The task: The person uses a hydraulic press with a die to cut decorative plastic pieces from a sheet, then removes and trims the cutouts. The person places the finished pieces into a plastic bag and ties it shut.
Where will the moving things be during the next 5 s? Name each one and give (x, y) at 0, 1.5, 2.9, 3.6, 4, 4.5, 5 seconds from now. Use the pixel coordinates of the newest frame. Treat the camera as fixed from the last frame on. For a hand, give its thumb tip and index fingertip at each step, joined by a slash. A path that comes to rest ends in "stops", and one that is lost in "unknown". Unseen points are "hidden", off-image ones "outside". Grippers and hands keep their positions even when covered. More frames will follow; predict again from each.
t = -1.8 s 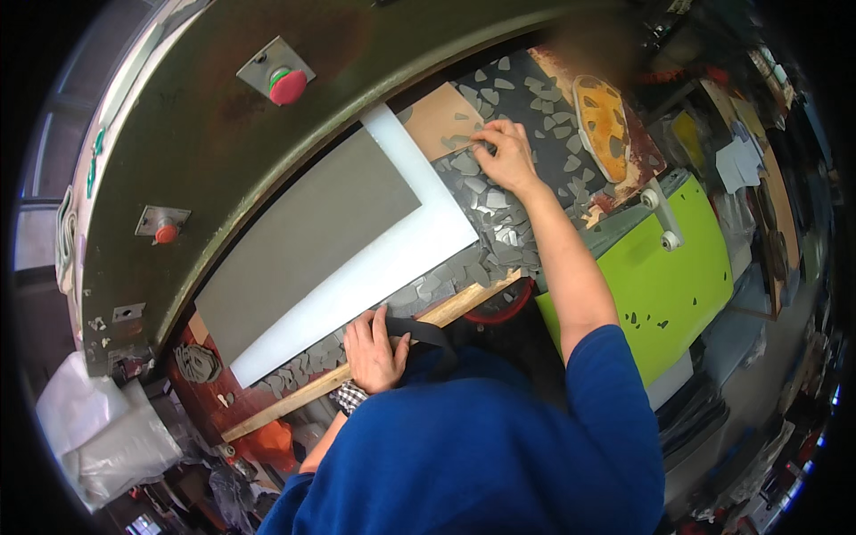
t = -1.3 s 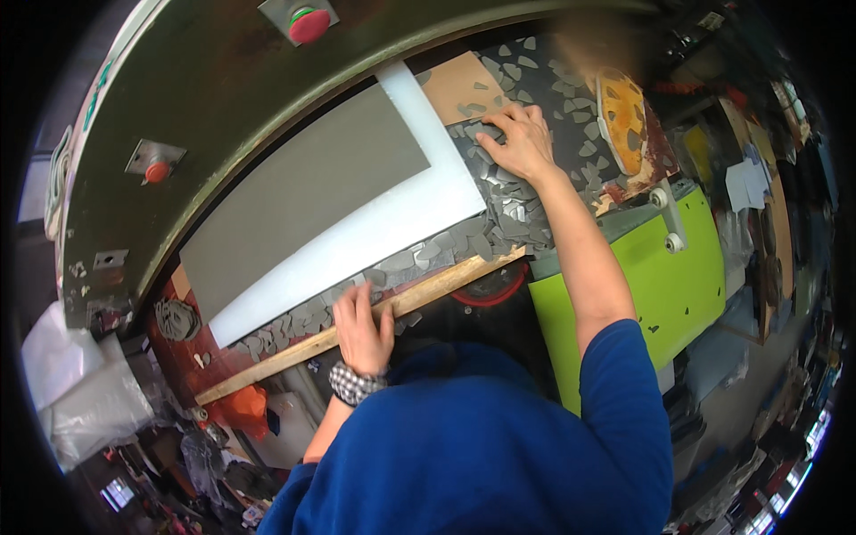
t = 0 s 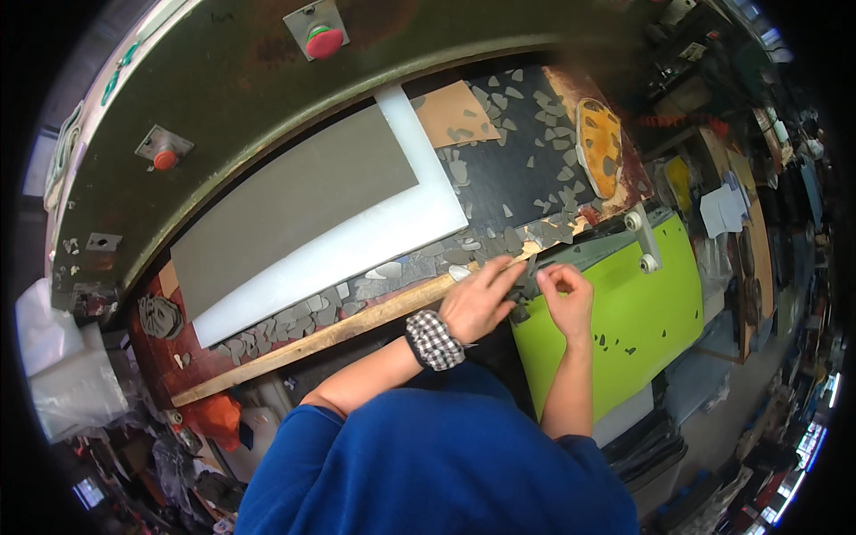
yellow sole-shaped cutting die: (599, 147) (600, 147) (337, 187) (241, 242) (240, 223) (241, 203) (241, 203)
wood-edged sliding press table: (388, 234) (388, 234) (388, 234) (388, 234) (244, 254) (252, 228) (267, 217)
left hand: (506, 306)/(520, 266) (437, 307)/(424, 280) (310, 364)/(289, 343) (233, 310)/(216, 300) (224, 289)/(212, 277) (221, 254)/(218, 252) (219, 240)/(219, 243)
right hand: (536, 278)/(545, 284) (585, 180)/(619, 156) (341, 240)/(350, 192) (240, 294)/(219, 256) (230, 273)/(218, 220) (337, 9)/outside (290, 140)/(291, 112)

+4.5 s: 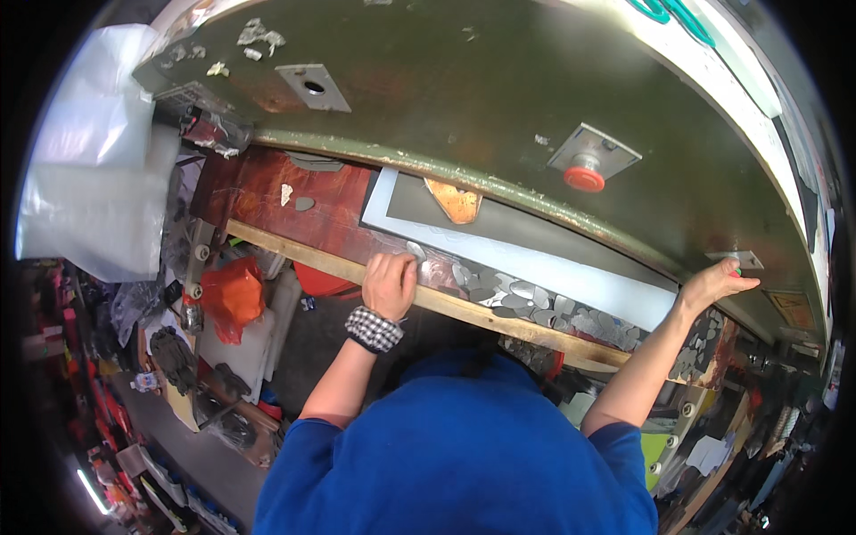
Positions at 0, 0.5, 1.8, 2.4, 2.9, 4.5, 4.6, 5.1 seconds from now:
wood-edged sliding press table: (461, 261) (469, 248) (451, 271) (499, 293) (499, 293) (499, 293) (499, 293) (515, 295)
handful of gray plastic scraps: (522, 297) (522, 297) (480, 363) (514, 363) (547, 370) hidden hidden hidden
left hand: (413, 264)/(411, 259) (419, 241)/(415, 243) (390, 325)/(379, 319) (472, 379)/(486, 337) (476, 383)/(478, 340) (534, 410)/(548, 400) (527, 395)/(537, 387) (514, 367)/(518, 354)
right hand: (734, 264)/(754, 286) (599, 283)/(628, 273) (509, 374)/(514, 372) (527, 368)/(565, 355) (528, 386)/(552, 361) (578, 422)/(600, 421) (583, 418)/(602, 416) (597, 358)/(604, 367)

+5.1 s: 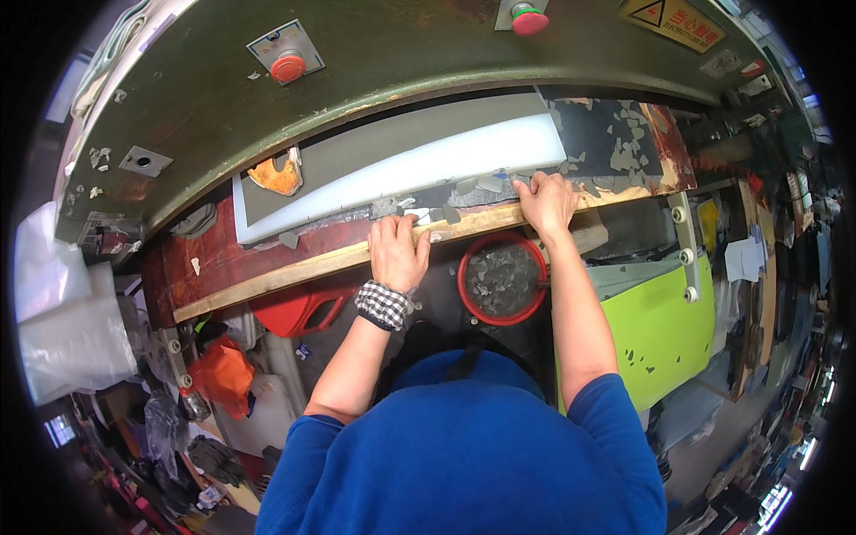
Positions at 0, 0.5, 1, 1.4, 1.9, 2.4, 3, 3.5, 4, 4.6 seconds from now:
yellow sole-shaped cutting die: (277, 173) (277, 173) (277, 173) (277, 173) (281, 151) (316, 115) (336, 125) (356, 164) (339, 167) (320, 170)
wood-edged sliding press table: (415, 194) (415, 184) (407, 216) (407, 216) (407, 216) (407, 216) (407, 216) (378, 216) (475, 160) (482, 192)
left hand: (424, 235)/(414, 217) (445, 227)/(431, 201) (521, 258)/(553, 232) (307, 202)/(309, 182) (276, 208)/(266, 194) (290, 172)/(281, 171) (280, 175)/(273, 174) (313, 242)/(310, 242) (299, 229)/(299, 226) (282, 253)/(279, 248)
right hand: (514, 186)/(532, 192) (522, 187)/(537, 175) (589, 235)/(578, 238) (447, 149)/(442, 133) (295, 197)/(289, 140) (320, 135)/(342, 103) (342, 172)/(355, 106) (541, 39)/(614, 50) (423, 196)/(432, 181) (325, 228)/(331, 168)

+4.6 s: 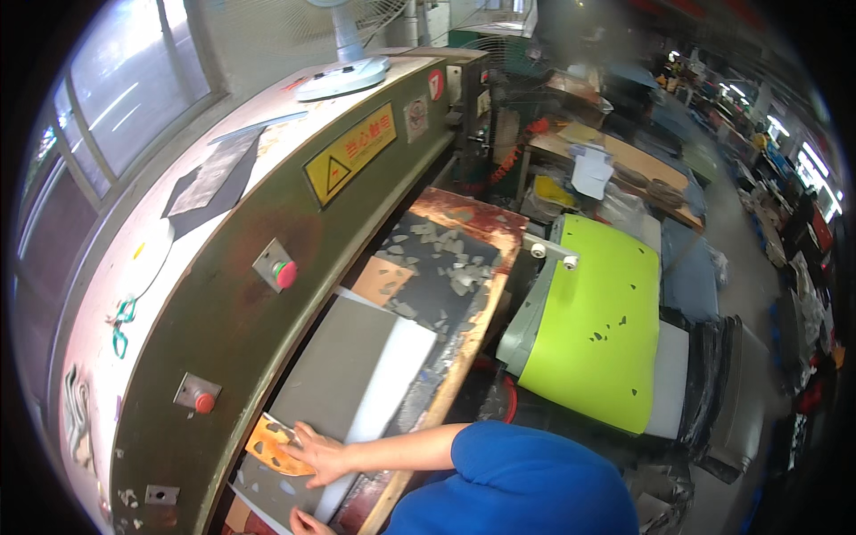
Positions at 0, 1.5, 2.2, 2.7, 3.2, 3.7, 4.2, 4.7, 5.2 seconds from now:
yellow sole-shaped cutting die: (277, 445) (433, 377) (307, 407) (307, 407) (307, 407) (307, 407) (332, 435) (358, 397) (491, 335)
wood-edged sliding press table: (374, 374) (374, 374) (356, 443) (343, 429) (344, 403) (367, 421) (370, 444) stops
left hand: (302, 512)/(299, 511) (390, 415)/(375, 400) (358, 519)/(353, 514) (287, 479)/(287, 477) (297, 484)/(300, 491) (349, 516)/(350, 521) (361, 495)/(352, 486) (337, 451)/(342, 459) (324, 448)/(304, 442)
right hand: (313, 477)/(281, 439) (476, 392)/(455, 366) (328, 392)/(320, 342) (284, 292)/(317, 245) (355, 406)/(351, 397) (429, 319)/(429, 306) (374, 464)/(350, 420) (397, 408)/(383, 373) (533, 328)/(503, 322)

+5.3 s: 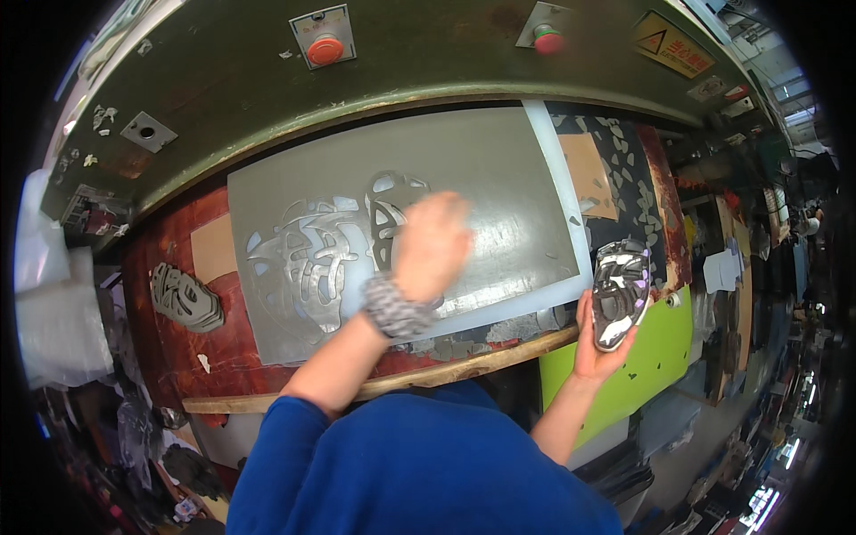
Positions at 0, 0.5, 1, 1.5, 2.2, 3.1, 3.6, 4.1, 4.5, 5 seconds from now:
yellow sole-shaped cutting die: (619, 294) (497, 200) (465, 173) (450, 120) (450, 120) (465, 185) (533, 223) (588, 212) (632, 216) (628, 235)
wood-edged sliding press table: (408, 254) (408, 254) (408, 254) (400, 229) (435, 185) (418, 235) stops
gray perforated plastic cutout: hidden hidden hidden hidden hidden hidden (502, 228) (470, 334) (376, 242) (376, 242)
left hand: (467, 237)/(462, 207) (409, 260)/(411, 227) (384, 230)/(377, 197) (351, 250)/(352, 232) (345, 220)/(345, 215) (417, 274)/(412, 242) (491, 269)/(472, 232) (469, 335)/(484, 309) (368, 278)/(346, 263) (482, 332)/(496, 294)
right hand: (635, 326)/(619, 294) (491, 270)/(512, 227) (459, 233)/(479, 194) (535, 80)/(588, 65) (450, 203)/(454, 187) (458, 246)/(488, 189) (535, 281)/(543, 236) (596, 257)/(578, 226) (651, 259)/(633, 227) (629, 261)/(625, 240)

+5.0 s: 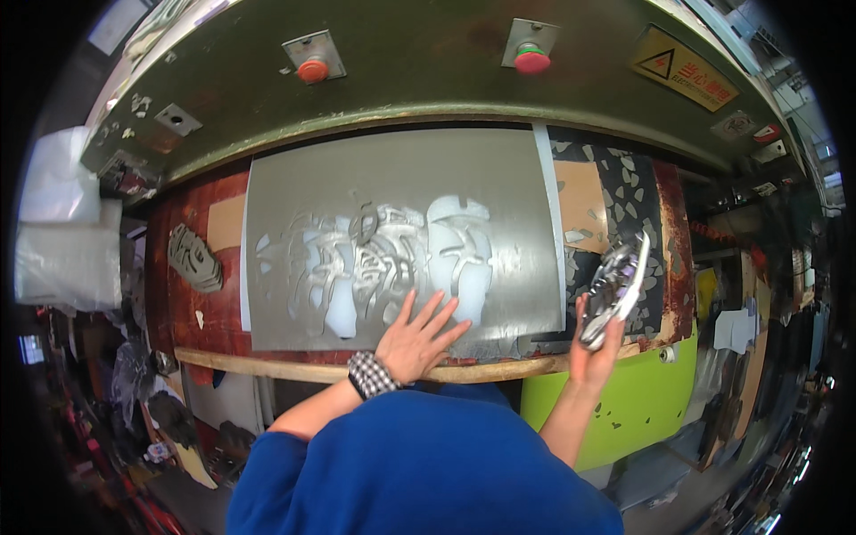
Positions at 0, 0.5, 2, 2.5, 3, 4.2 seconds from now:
yellow sole-shaped cutting die: (614, 289) (508, 194) (522, 148) hidden hidden hidden
gray plastic sheet: (405, 241) (394, 242) (379, 199) stops
wood-edged sliding press table: (421, 247) (421, 247) (406, 236) (422, 226) (433, 210) hidden
left hand: (447, 356)/(467, 323) (439, 353)/(456, 336) (390, 285)/(400, 269) (389, 248)/(397, 236) (378, 223)/(381, 211) (768, 177)/(786, 188)
right hand: (613, 317)/(619, 292) (504, 253)/(535, 211) (522, 167)/(552, 165) (534, 76)/(602, 82) (644, 340)/(635, 291) (596, 377)/(611, 395)

